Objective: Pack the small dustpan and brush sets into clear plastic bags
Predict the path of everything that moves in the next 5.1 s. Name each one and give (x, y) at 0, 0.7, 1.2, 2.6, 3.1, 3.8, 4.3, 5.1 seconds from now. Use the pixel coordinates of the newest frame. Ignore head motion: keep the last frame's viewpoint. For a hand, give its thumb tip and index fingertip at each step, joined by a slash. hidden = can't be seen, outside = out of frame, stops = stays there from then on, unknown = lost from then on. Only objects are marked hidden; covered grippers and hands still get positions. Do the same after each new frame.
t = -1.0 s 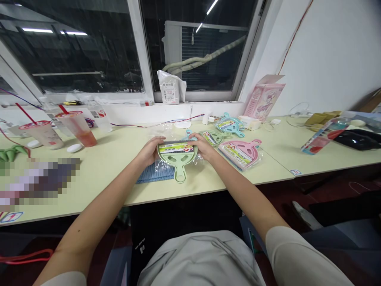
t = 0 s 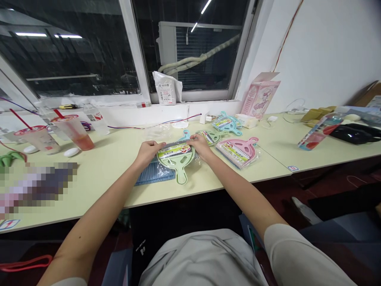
bagged green dustpan and brush set: (177, 157) (173, 162) (175, 157) (183, 148) (181, 141) (194, 125) (207, 132) (213, 135)
left hand: (165, 144)/(158, 150) (172, 149)/(160, 147) (169, 149)/(159, 142) (162, 140)/(162, 129) (159, 138)/(157, 138) (163, 142)/(162, 137) (156, 144)/(160, 143) (154, 149)/(153, 148)
right hand: (186, 142)/(190, 139) (178, 147)/(187, 141) (187, 139)/(188, 139) (191, 131)/(184, 131) (198, 126)/(193, 130) (209, 128)/(203, 121) (223, 133)/(216, 131) (192, 132)/(188, 128)

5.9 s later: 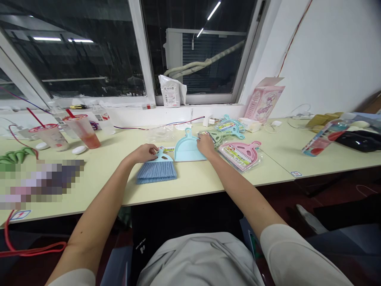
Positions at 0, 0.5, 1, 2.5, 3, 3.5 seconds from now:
light blue dustpan: (189, 149) (193, 140) (188, 150) hidden (193, 142) (191, 143)
light blue hand brush: (158, 164) (162, 151) (182, 147) hidden (189, 143) (188, 144)
yellow-green label card: (168, 149) (168, 149) (168, 149) (168, 149) (158, 147) (186, 141)
left hand: (157, 158)/(159, 152) (161, 140)/(161, 139) (177, 137)/(175, 135) (158, 148)/(155, 147) (146, 142)/(146, 141) (175, 135)/(174, 136)
right hand: (199, 140)/(197, 141) (200, 135)/(196, 134) (187, 135)/(185, 139) unknown

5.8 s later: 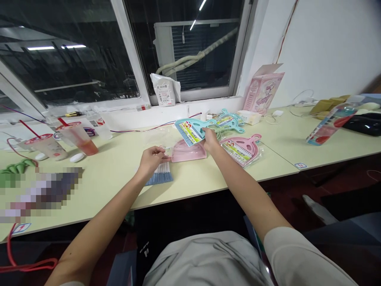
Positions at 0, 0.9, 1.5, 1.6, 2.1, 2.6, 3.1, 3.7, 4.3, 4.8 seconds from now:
light blue dustpan: (193, 131) (163, 134) (161, 136) (161, 136) (160, 135) (164, 141) (164, 142) (163, 141) (170, 142) (172, 141)
light blue hand brush: (192, 131) (163, 134) (160, 136) (160, 136) (159, 135) (163, 141) (163, 142) (162, 141) (169, 142) (172, 141)
yellow-green label card: (190, 132) (159, 136) (157, 138) (157, 138) (156, 137) (159, 142) (160, 143) (158, 141) (165, 143) (167, 141)
clear plastic bag: (173, 149) (178, 145) (177, 144) (178, 143) (182, 140) (198, 132) (193, 137) (189, 134) (187, 143) (186, 142)
left hand: (168, 154)/(166, 153) (152, 139)/(155, 135) (150, 140)/(152, 136) (150, 140)/(152, 136) (150, 140)/(151, 136) (152, 143)/(155, 138) (152, 144)/(154, 140) (150, 144)/(153, 139) (156, 144)/(162, 140) (159, 140)/(163, 139)
right hand: (201, 129)/(201, 127) (190, 137)/(192, 137) (186, 143)/(191, 141) (186, 143)/(191, 141) (193, 135)/(194, 137) (209, 126)/(210, 124) (203, 131)/(204, 129) (197, 128)/(201, 128) (194, 131)/(194, 131) (190, 137)/(190, 134)

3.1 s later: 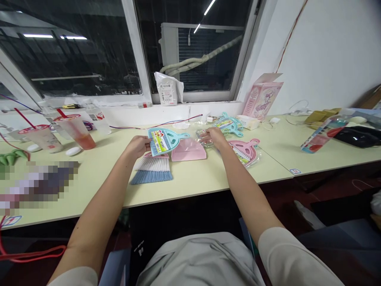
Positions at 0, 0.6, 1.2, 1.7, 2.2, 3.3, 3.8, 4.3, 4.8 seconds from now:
light blue dustpan: (165, 141) (164, 140) (171, 141) (174, 140) (174, 139) (175, 141) (174, 140) (176, 139) (174, 148)
light blue hand brush: (164, 141) (163, 140) (170, 141) (173, 140) (173, 139) (174, 141) (173, 140) (176, 139) (174, 148)
yellow-green label card: (161, 141) (159, 140) (166, 141) (168, 140) (168, 140) (170, 141) (169, 139) (172, 139) (168, 146)
clear plastic bag: (194, 137) (190, 134) (188, 143) (186, 143) (185, 142) (184, 143) (181, 143) (178, 142) (174, 149)
left hand: (153, 142)/(155, 138) (151, 141)/(155, 137) (158, 142)/(163, 138) (160, 138)/(164, 137) (161, 137)/(164, 136) (169, 143)/(165, 141) (168, 142)/(165, 141) (159, 141)/(158, 138) (160, 147)/(161, 134)
right hand: (204, 132)/(205, 130) (198, 128)/(202, 129) (196, 132)/(196, 132) (191, 137)/(192, 134) (191, 135)/(191, 134) (193, 135)/(193, 135) (192, 136)/(192, 135) (195, 135)/(195, 135) (193, 148)/(196, 148)

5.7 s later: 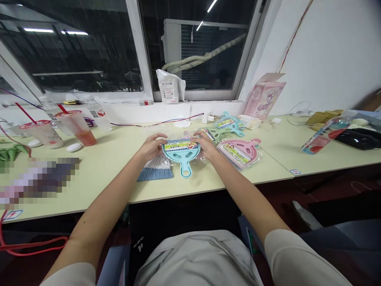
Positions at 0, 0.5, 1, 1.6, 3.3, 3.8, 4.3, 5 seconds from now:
left hand: (169, 142)/(167, 138) (167, 140)/(165, 138) (167, 140)/(169, 144) (179, 143)/(168, 141) (170, 141)/(162, 138) (171, 140)/(162, 137) (165, 136)/(159, 133) (167, 134)/(163, 132)
right hand: (190, 139)/(195, 135) (194, 134)/(195, 137) (191, 142)/(194, 139) (182, 142)/(193, 140) (191, 136)/(194, 132) (187, 138)/(190, 129) (190, 139)/(196, 125) (190, 139)/(196, 125)

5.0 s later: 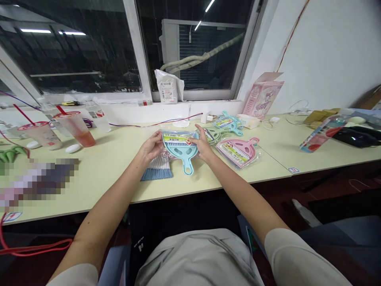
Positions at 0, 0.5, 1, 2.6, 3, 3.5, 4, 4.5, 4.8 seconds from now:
light blue dustpan: (181, 148) (183, 149) (184, 130) (208, 132) stops
light blue hand brush: (181, 147) (183, 148) (183, 129) (208, 132) stops
yellow-green label card: (178, 140) (179, 141) (178, 128) (204, 133) stops
clear plastic bag: (181, 148) (183, 149) (184, 132) (208, 133) stops
pink brush with white bristles: (160, 161) (160, 161) (160, 161) (160, 161) (160, 161) (155, 157) (156, 145) (170, 151) (172, 154)
pink dustpan: (188, 148) (188, 148) (188, 148) (188, 148) (188, 148) (186, 148) (187, 143) (179, 156) (177, 158)
left hand: (166, 134)/(162, 132) (166, 137)/(167, 126) (166, 134)/(164, 133) (158, 141)/(162, 136) (154, 148)/(153, 146) (155, 153)/(153, 153) (157, 139)/(155, 139) (166, 139)/(163, 141) (170, 142)/(167, 140)
right hand: (189, 139)/(195, 125) (189, 139)/(194, 127) (197, 123)/(200, 122) (220, 131)/(217, 125) (205, 122)/(201, 117) (191, 140)/(188, 138) (196, 134)/(191, 131) (179, 138)/(176, 140) (176, 140)/(176, 143)

